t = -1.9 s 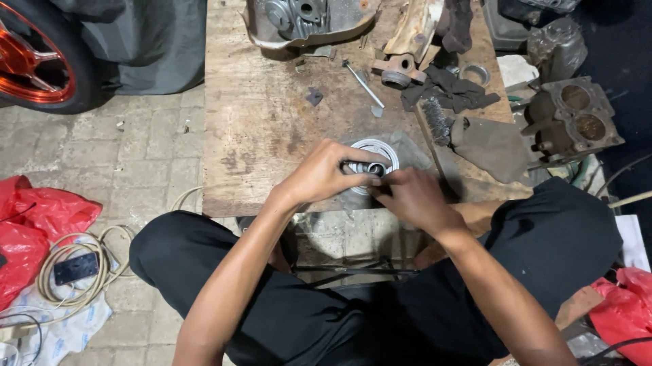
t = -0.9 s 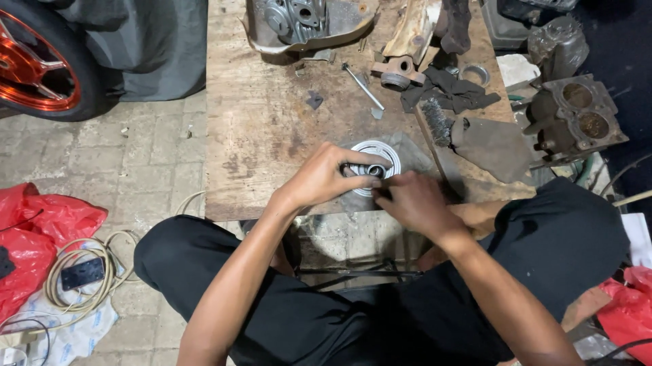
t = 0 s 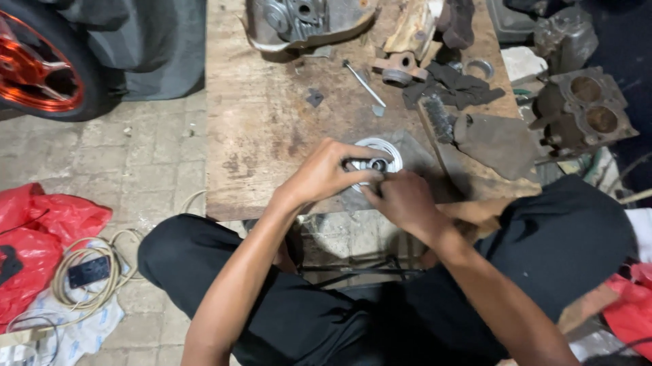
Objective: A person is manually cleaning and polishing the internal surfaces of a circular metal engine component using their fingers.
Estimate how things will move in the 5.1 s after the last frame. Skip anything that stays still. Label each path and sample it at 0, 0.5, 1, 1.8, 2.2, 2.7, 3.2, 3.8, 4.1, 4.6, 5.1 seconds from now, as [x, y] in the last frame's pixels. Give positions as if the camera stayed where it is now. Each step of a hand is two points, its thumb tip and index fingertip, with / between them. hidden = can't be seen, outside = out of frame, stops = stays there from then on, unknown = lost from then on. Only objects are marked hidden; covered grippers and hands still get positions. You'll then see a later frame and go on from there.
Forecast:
small dark piece of sandpaper: [375, 189] [390, 193] [408, 198] [434, 207] [472, 140] [495, 160] [447, 173] [399, 186] [401, 179] [392, 185] [387, 182]
left hand: [378, 180]/[386, 158] [377, 179]/[386, 157] [374, 181]/[384, 158] [379, 176]/[384, 156] [378, 173]/[384, 157] [376, 169]/[382, 157] [384, 161]/[383, 146] [377, 168]/[382, 150] [373, 167]/[379, 150] [369, 168]/[381, 158] [371, 176]/[382, 162]
right hand: [367, 191]/[384, 199] [360, 194]/[376, 198] [388, 208]/[395, 210] [408, 222]/[419, 230] [481, 145]/[507, 152] [498, 161]/[503, 172] [508, 114]/[478, 123] [383, 191]/[387, 192] [387, 185]/[393, 185] [379, 189]/[383, 186] [372, 189]/[387, 186]

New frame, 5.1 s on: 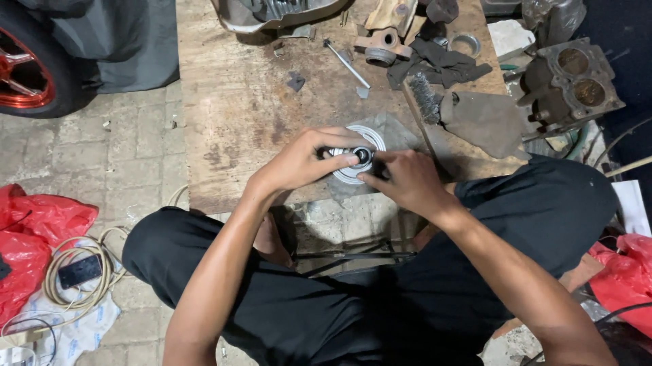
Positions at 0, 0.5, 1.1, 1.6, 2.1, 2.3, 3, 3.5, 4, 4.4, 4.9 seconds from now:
small dark piece of sandpaper: [378, 169] [369, 176] [365, 177] [363, 179] [367, 178] [366, 178] [363, 180] [366, 180] [361, 176] [366, 179] hidden
right hand: [363, 176]/[378, 172] [357, 181]/[373, 187] [357, 179]/[374, 186] [355, 180]/[368, 184] [360, 179]/[372, 185] [345, 176]/[358, 176] [358, 178]/[369, 187] [359, 179]/[369, 187] [352, 182]/[365, 184] [356, 184]/[370, 185] [350, 179]/[360, 184]

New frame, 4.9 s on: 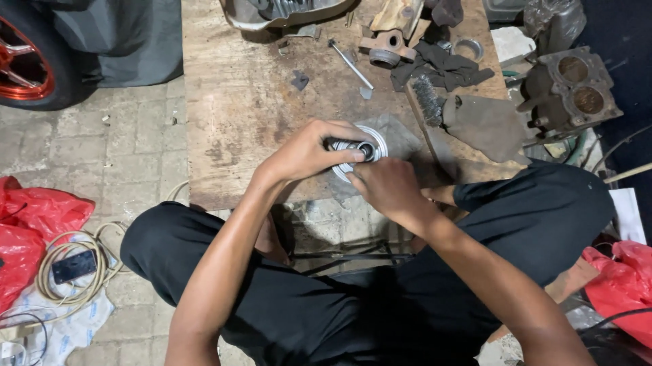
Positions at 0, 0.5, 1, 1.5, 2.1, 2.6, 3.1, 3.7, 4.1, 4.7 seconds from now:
small dark piece of sandpaper: hidden hidden hidden [372, 178] [390, 174] [392, 168] [390, 169] [380, 175] [378, 179] [368, 177]
left hand: [363, 161]/[371, 143] [366, 159]/[373, 141] [365, 164]/[373, 145] [363, 166]/[371, 145] [362, 177]/[373, 148] [362, 164]/[375, 151] [366, 159]/[376, 144] [370, 161]/[379, 145] [368, 160]/[378, 144] [362, 162]/[381, 151]
right hand: [354, 176]/[364, 181] [355, 173]/[362, 176] [355, 178]/[366, 180] [359, 179]/[372, 188] [379, 178]/[379, 174] [378, 175]/[385, 165] [378, 173]/[385, 167] [365, 179]/[386, 186] [369, 177]/[386, 186] [363, 176]/[378, 185]

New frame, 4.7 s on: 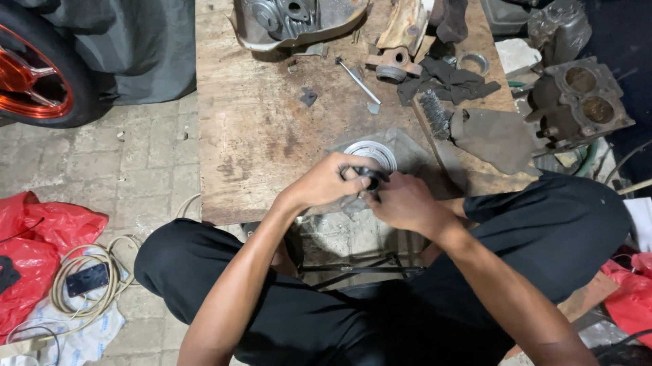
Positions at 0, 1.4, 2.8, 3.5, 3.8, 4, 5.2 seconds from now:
small dark piece of sandpaper: [375, 194] [388, 189] [371, 188] [384, 188] [388, 184] [374, 186] [375, 186]
left hand: [369, 181]/[388, 170] [377, 174]/[389, 160] [372, 174]/[381, 157] stops
right hand: [370, 194]/[385, 202] [377, 190]/[400, 204] [360, 191]/[381, 202] [376, 191]/[395, 200] [376, 189]/[393, 194] [363, 192]/[382, 199] [361, 190]/[380, 192]

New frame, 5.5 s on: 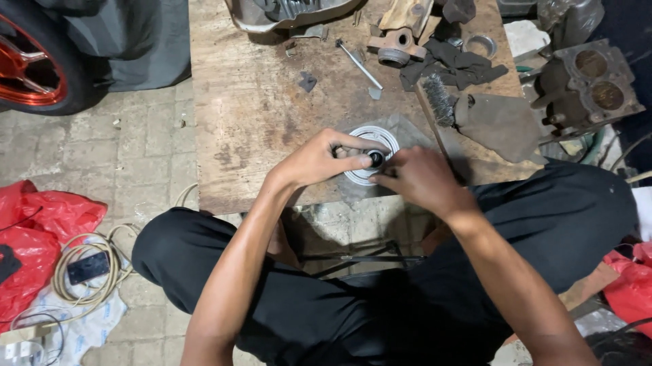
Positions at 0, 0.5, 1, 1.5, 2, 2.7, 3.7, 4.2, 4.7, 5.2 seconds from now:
small dark piece of sandpaper: [389, 172] [375, 177] [369, 177] [373, 177] [378, 176] hidden hidden [379, 178] [389, 175] [385, 177]
right hand: [374, 180]/[388, 178] [363, 180]/[379, 186] [363, 178]/[381, 190] [363, 177]/[381, 189] [372, 178]/[388, 190] [363, 171]/[378, 190] [363, 176]/[385, 191] [369, 180]/[389, 188] [377, 174]/[401, 196] [370, 181]/[390, 188]

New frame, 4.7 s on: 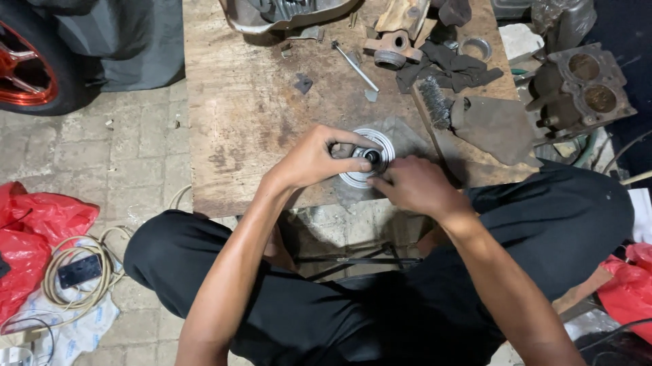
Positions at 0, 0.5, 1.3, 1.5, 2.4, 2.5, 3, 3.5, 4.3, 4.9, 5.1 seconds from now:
small dark piece of sandpaper: [385, 178] [382, 180] [387, 174] [372, 175] [376, 177] [378, 176] [366, 176] [371, 178] [379, 182] [438, 160] [432, 140]
right hand: [373, 177]/[398, 198] [367, 183]/[387, 191] [370, 175]/[395, 190] [360, 177]/[384, 191] [363, 178]/[384, 189] [369, 174]/[385, 192] [357, 179]/[376, 191] [356, 178]/[373, 190] [372, 176]/[396, 205] [428, 153]/[436, 175] [433, 140]/[439, 162]

